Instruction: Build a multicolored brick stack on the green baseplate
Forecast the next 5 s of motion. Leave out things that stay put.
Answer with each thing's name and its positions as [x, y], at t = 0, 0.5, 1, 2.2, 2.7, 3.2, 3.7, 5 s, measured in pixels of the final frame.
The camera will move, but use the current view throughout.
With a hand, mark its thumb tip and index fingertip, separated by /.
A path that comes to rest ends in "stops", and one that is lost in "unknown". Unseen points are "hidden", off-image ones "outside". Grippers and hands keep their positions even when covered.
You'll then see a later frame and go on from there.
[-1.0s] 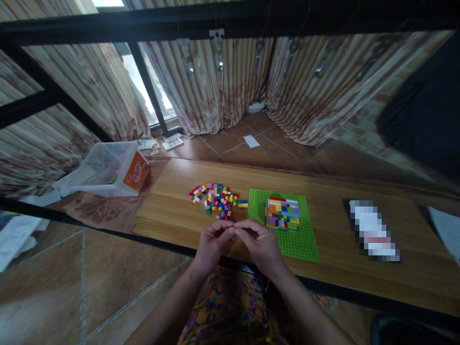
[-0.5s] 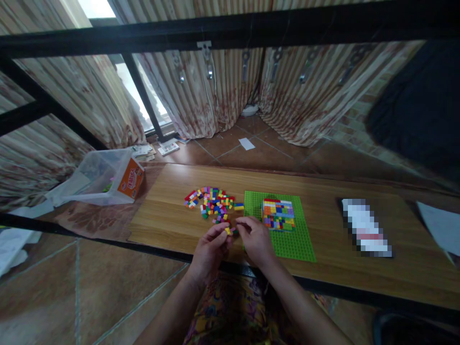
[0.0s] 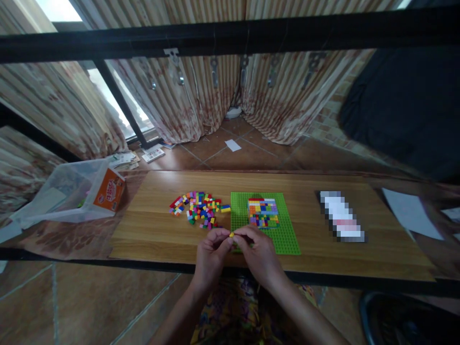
small yellow brick: [231, 235] [264, 217] hidden hidden hidden hidden hidden hidden
pile of loose multicolored bricks: [198, 208] [198, 208] [198, 208] [198, 208] [198, 208] [198, 208] [199, 211] [206, 219]
left hand: [235, 238]/[231, 236] [234, 240]/[235, 239] [231, 242]/[233, 241] [231, 242]/[233, 242] [215, 241]/[219, 239] [211, 240]/[214, 240] [174, 202]/[172, 193] [178, 213]/[185, 206]
right hand: [234, 236]/[231, 239] [269, 217]/[265, 218] [261, 211]/[255, 215] [258, 207]/[264, 198] [253, 209]/[253, 200] [228, 213]/[222, 211] [222, 223]/[218, 223] [222, 217]/[215, 211]

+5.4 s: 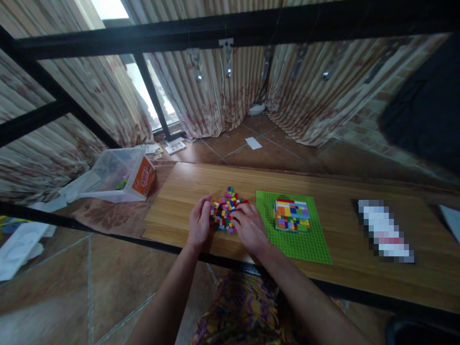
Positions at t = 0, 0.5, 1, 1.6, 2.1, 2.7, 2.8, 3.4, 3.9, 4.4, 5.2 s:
small orange-red brick: hidden [273, 237] [313, 218] [308, 214] [307, 216] hidden hidden hidden hidden hidden hidden
right hand: [232, 218]/[229, 218] [278, 240]/[268, 235] [318, 221]/[312, 218] [308, 216]/[307, 215] [307, 216]/[309, 214] [289, 235]/[284, 233] [273, 237]/[267, 235] [241, 236]/[240, 225] [253, 211]/[246, 209] [252, 212]/[245, 213] [308, 219]/[304, 217]

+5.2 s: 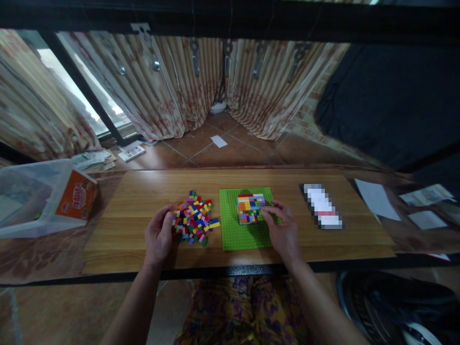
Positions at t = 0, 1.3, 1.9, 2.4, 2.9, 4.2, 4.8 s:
small red brick: hidden hidden hidden hidden hidden [213, 244] [263, 208]
left hand: [171, 214]/[174, 209] [172, 215]/[175, 210] [172, 215]/[175, 210] [172, 216]/[175, 210] [172, 216]/[175, 210] [206, 246]/[208, 246] [204, 244]/[204, 242]
right hand: [265, 212]/[262, 211] [268, 211]/[268, 208] [204, 251]/[205, 242] [208, 244]/[204, 236] [196, 240]/[192, 239] [215, 244]/[211, 240] [269, 211]/[263, 211]

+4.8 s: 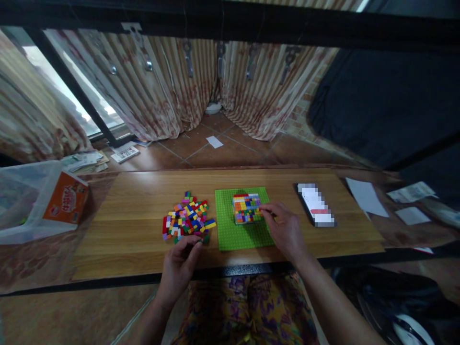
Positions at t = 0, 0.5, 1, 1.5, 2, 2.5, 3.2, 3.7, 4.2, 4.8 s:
small green brick: [201, 241] [201, 242] [201, 242] [202, 242] [207, 241] [209, 243] [251, 211] hidden hidden hidden
left hand: [200, 246]/[200, 243] [200, 245]/[201, 243] [201, 245]/[202, 243] [201, 246]/[200, 242] [206, 246]/[205, 240] [211, 247]/[208, 245] [248, 213]/[253, 211] [250, 211]/[254, 211] [251, 212]/[253, 214] [254, 217]/[257, 214]

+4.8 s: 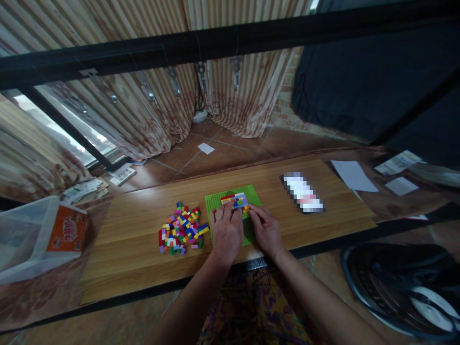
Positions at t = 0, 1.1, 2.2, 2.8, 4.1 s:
small dark green brick: hidden [176, 254] [206, 261] [227, 250] [237, 205]
left hand: [241, 216]/[244, 212] [180, 258]/[178, 247] [207, 260]/[207, 270] [215, 261]/[215, 272] [205, 252]/[204, 253]
right hand: [253, 212]/[246, 206] [232, 235]/[228, 231] [209, 264]/[204, 268] [229, 250]/[226, 249] [241, 207]/[238, 202]

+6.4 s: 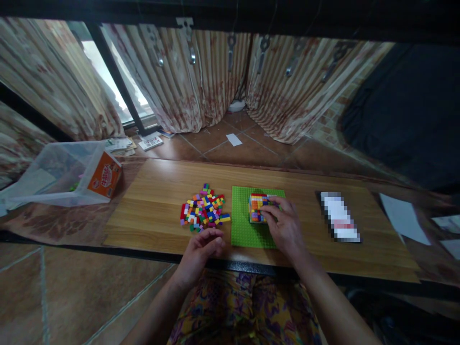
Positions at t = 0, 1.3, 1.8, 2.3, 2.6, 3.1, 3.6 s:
long blue brick: [224, 216] [224, 216] [224, 216] [224, 216] [225, 221] [228, 231] [236, 241]
long yellow brick: [225, 219] [225, 219] [225, 219] [225, 219] [220, 223] [223, 233] [235, 250]
left hand: [224, 240]/[223, 236] [221, 239]/[219, 234] [216, 236]/[217, 230] [211, 229]/[215, 227] [217, 230]/[215, 224] [227, 236]/[226, 232] [236, 243]/[234, 243]
right hand: [264, 211]/[259, 210] [265, 208]/[273, 202] [254, 234]/[249, 229] [228, 221]/[223, 217] [225, 226]/[224, 222] [232, 236]/[230, 236] [236, 244]/[233, 249]

